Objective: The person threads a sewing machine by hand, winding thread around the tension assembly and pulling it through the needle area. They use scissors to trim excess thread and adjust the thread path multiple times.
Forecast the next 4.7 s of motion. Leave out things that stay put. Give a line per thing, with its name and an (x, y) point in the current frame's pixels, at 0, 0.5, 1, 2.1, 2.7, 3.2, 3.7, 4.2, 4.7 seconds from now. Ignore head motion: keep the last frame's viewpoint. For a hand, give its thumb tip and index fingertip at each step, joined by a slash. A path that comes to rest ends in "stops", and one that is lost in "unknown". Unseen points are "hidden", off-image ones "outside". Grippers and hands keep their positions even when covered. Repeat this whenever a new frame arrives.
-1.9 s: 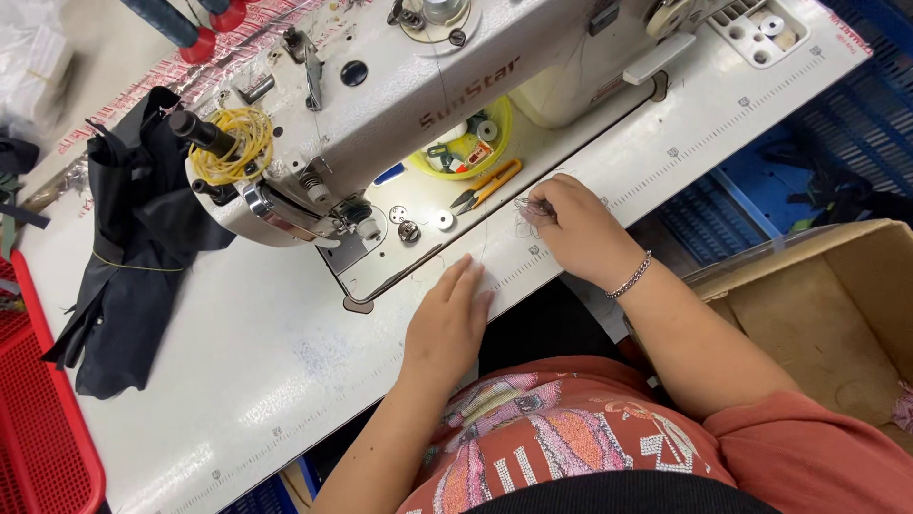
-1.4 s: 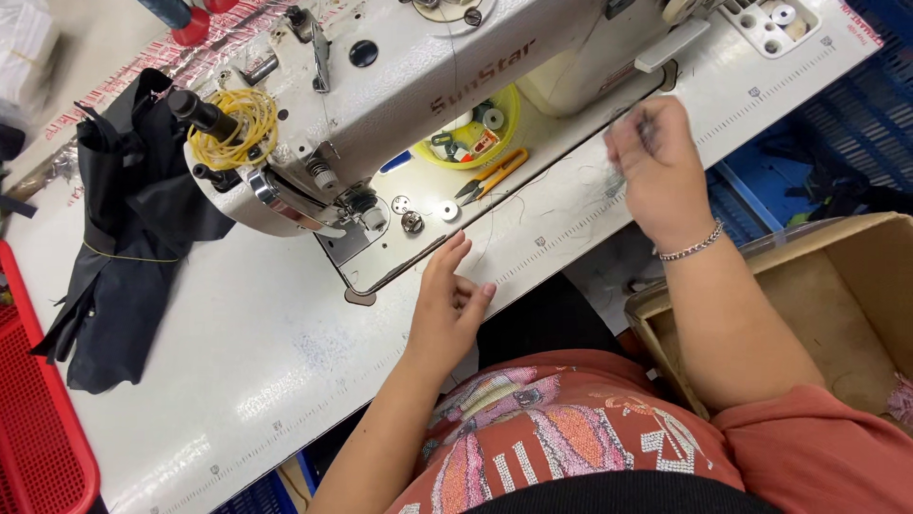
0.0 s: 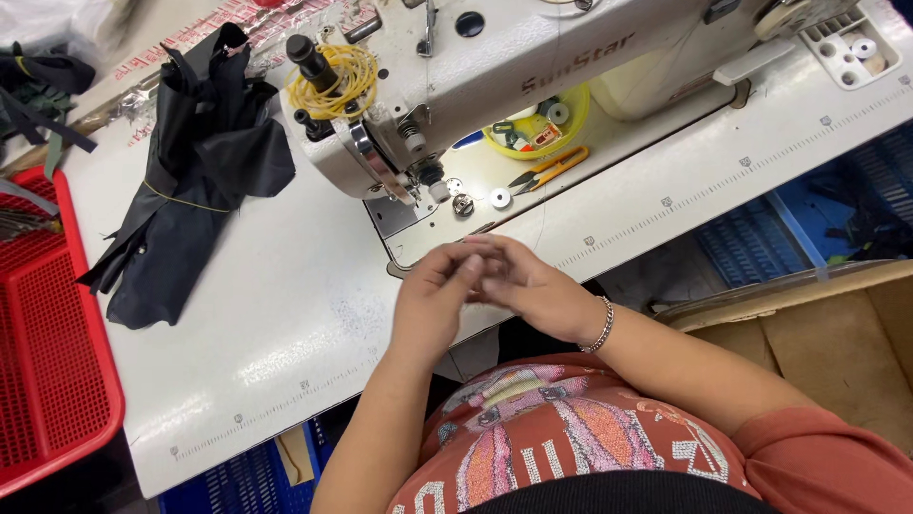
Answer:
tangle of dark thread scraps: (482, 268) (868, 211) outside hidden hidden hidden hidden hidden hidden
metal bobbin with dark thread: (558, 111) (558, 111) hidden hidden hidden (547, 223) (580, 184) (638, 150) (611, 175)
left hand: (476, 261)/(482, 248) (542, 285)/(553, 238) (725, 363)/(765, 333) (508, 261)/(513, 250) (502, 262)/(507, 256) (543, 246)/(538, 203) (534, 283)/(546, 272) (495, 302)/(507, 297) (399, 259)/(402, 239)
right hand: (477, 289)/(463, 238) (876, 225)/(879, 188) outside (567, 128)/(565, 134) (560, 113)/(571, 127) (554, 236)/(553, 203) (598, 180)/(577, 177) (642, 156)/(647, 141) (611, 188)/(623, 159)

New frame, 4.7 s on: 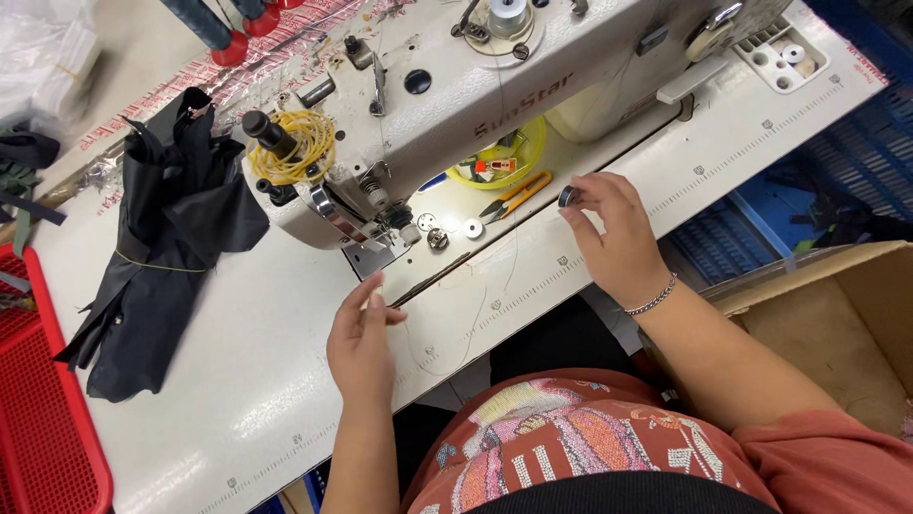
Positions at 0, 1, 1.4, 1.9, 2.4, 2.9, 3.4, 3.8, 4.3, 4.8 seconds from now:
yellow thread snips: (516, 197) (516, 197) (516, 197) (516, 197) (516, 197) (516, 197) (516, 197) (516, 197) (521, 206) (531, 235)
metal bobbin with dark thread: (568, 197) (513, 253) (512, 272) (511, 294) (523, 282) (535, 269) (548, 256) (604, 215) (638, 240) (591, 247)
left hand: (375, 299)/(377, 279) (501, 279)/(509, 275) (480, 275)/(483, 276) (462, 267)/(473, 267) (486, 327)/(458, 332) (486, 360)/(453, 368) (444, 307)/(453, 308) (522, 257)/(528, 235) (571, 249)/(560, 218) (517, 257)/(518, 251)
right hand: (570, 209)/(577, 181) (521, 263)/(500, 239) (511, 279)/(513, 278) (494, 305)/(520, 300) (508, 334)/(529, 318) (522, 390)/(549, 368) (521, 268)/(547, 266) (619, 178)/(587, 226) (669, 239)/(609, 246) (594, 236)/(581, 254)

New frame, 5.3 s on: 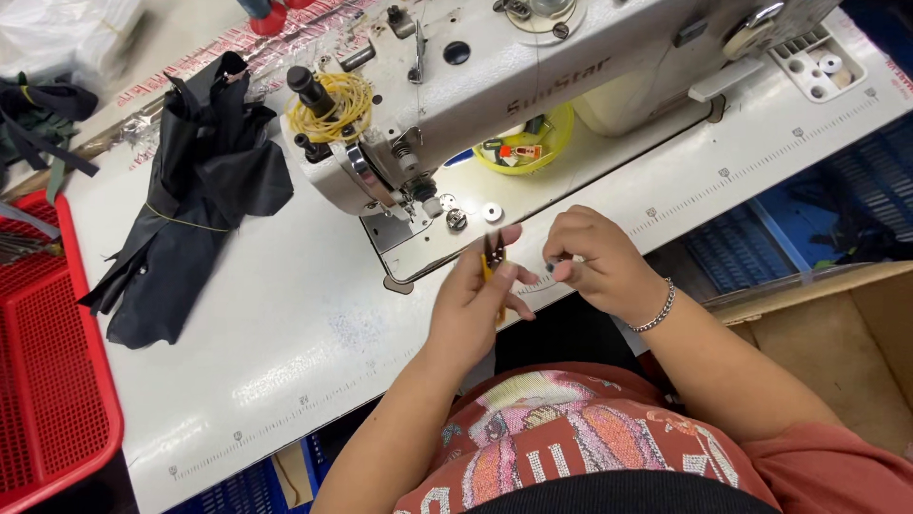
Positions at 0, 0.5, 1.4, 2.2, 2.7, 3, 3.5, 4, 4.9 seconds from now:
yellow thread snips: (494, 266) (526, 283) hidden (397, 294) (418, 294) (471, 268) (477, 265) (474, 281) (485, 257)
metal bobbin with dark thread: (553, 266) (536, 273) (566, 215) (565, 171) stops
left hand: (507, 266)/(512, 232) (524, 272)/(528, 321) (490, 264)/(495, 253) (418, 279)/(405, 267) (437, 291)/(422, 274) (484, 274)/(472, 252) (487, 270)/(477, 251) (489, 283)/(481, 260) (460, 228)/(453, 211)
right hand: (549, 270)/(550, 270) (532, 268)/(546, 281) (537, 207)/(562, 226) (466, 385)/(447, 371) (531, 209)/(530, 195) (527, 210)/(526, 208) (603, 197)/(595, 202) (609, 237)/(599, 257) (477, 217)/(479, 211)

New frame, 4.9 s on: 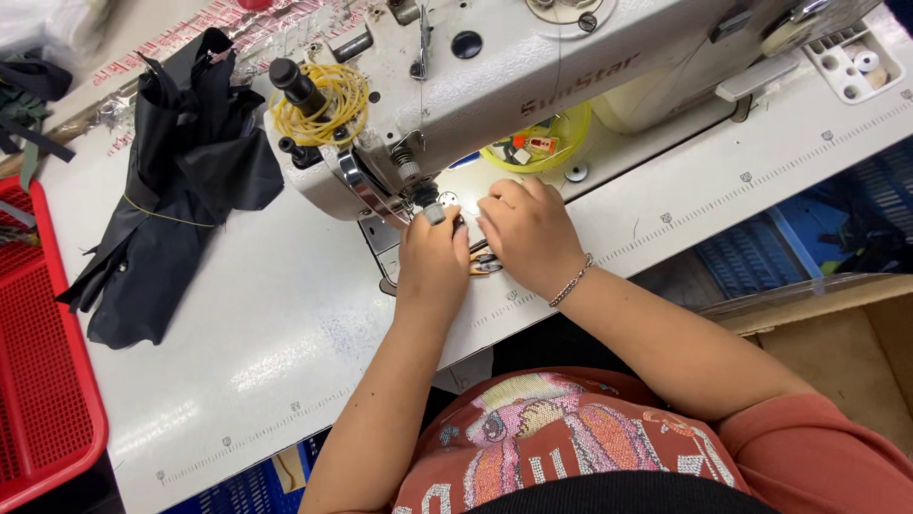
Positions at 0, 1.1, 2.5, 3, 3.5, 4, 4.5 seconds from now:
metal bobbin case: (458, 221) (474, 210) stops
silver bobbin with white thread: hidden (506, 184) (525, 193) stops
left hand: (462, 228)/(455, 209) (405, 232)/(390, 216) (484, 239)/(483, 217) (494, 246)/(498, 232) (490, 247)/(494, 233) (489, 245)/(495, 236) (497, 252)/(502, 240)
right hand: (481, 218)/(482, 211) (515, 216)/(505, 210) (527, 204)/(523, 201) outside (634, 84)/(628, 86) (668, 68)/(719, 48) (682, 107)/(664, 96)

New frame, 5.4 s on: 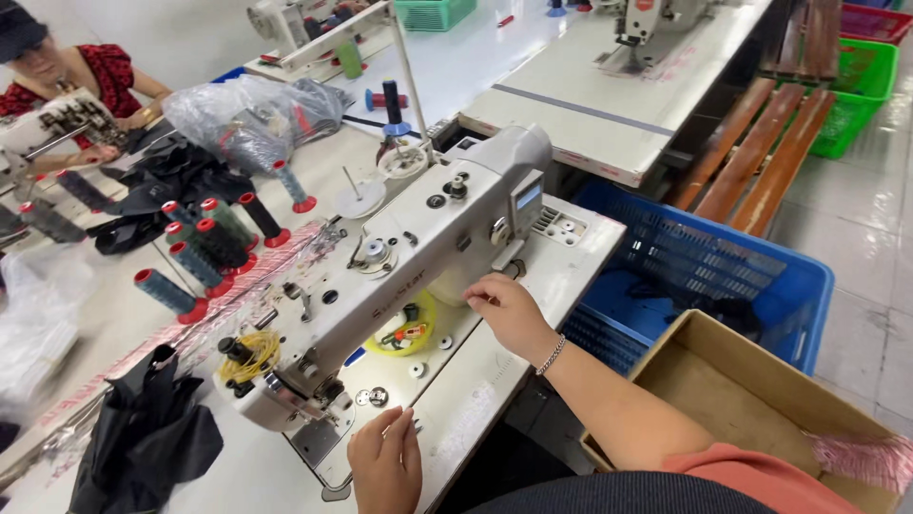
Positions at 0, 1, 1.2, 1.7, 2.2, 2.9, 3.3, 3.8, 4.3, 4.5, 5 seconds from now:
left hand: (411, 428)/(411, 412) (417, 330)/(410, 314) (397, 350)/(409, 342) (410, 379)/(422, 361) (414, 392)/(426, 378) (397, 398)/(393, 376) (406, 380)/(408, 369) (419, 433)/(424, 429) (390, 461)/(398, 458) (389, 419)/(384, 401) (404, 406)/(394, 391)
right hand: (473, 296)/(462, 299) (445, 334)/(435, 326) (446, 329)/(432, 328) (388, 295)/(373, 296) (418, 245)/(404, 254) (420, 363)/(411, 362) (433, 392)/(422, 390) (438, 336)/(424, 342) (488, 299)/(476, 292) (470, 330)/(480, 292) (443, 362)/(443, 347)

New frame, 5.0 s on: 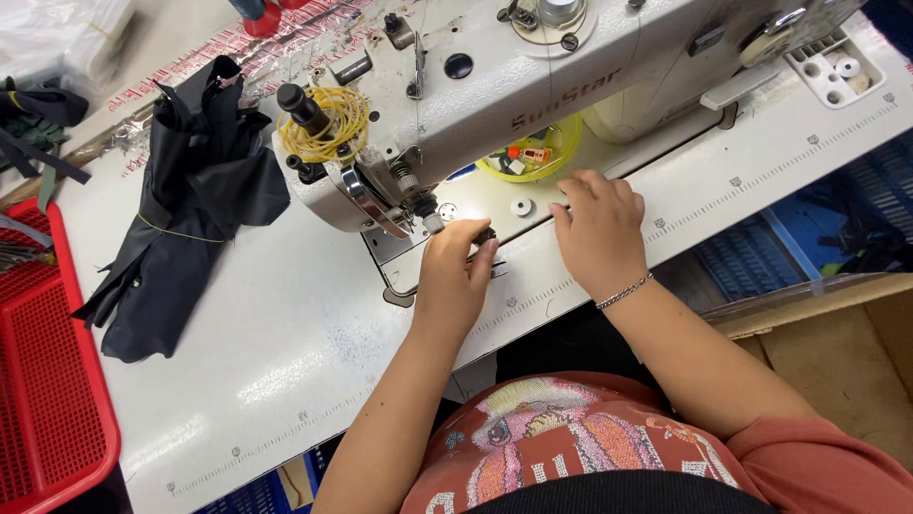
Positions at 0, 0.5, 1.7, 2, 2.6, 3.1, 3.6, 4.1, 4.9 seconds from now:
metal bobbin case: (484, 236) (465, 243) (482, 250) (478, 258) (482, 262) (489, 267) (493, 267) (493, 258) (491, 259)
metal bobbin with dark thread: (557, 203) (540, 223) (553, 199) (562, 188) stops
metal bobbin with dark thread: (847, 67) (847, 67) (847, 67) (847, 67) hidden hidden hidden (554, 242) (505, 268)
left hand: (493, 243)/(488, 221) (454, 248)/(461, 227) (478, 257)/(481, 237) (473, 261)/(477, 244) (474, 265)/(480, 249) (485, 267)/(491, 252) (490, 268)/(496, 253) (495, 268)/(491, 241) (491, 272)/(489, 241)
right hand: (555, 207)/(562, 187) (533, 235)/(553, 205) (547, 206)/(551, 182) (631, 164)/(629, 157) (852, 78)/(840, 62) (854, 81)/(840, 50) (867, 77)/(861, 54) (551, 261)/(564, 218) (509, 274)/(505, 261)

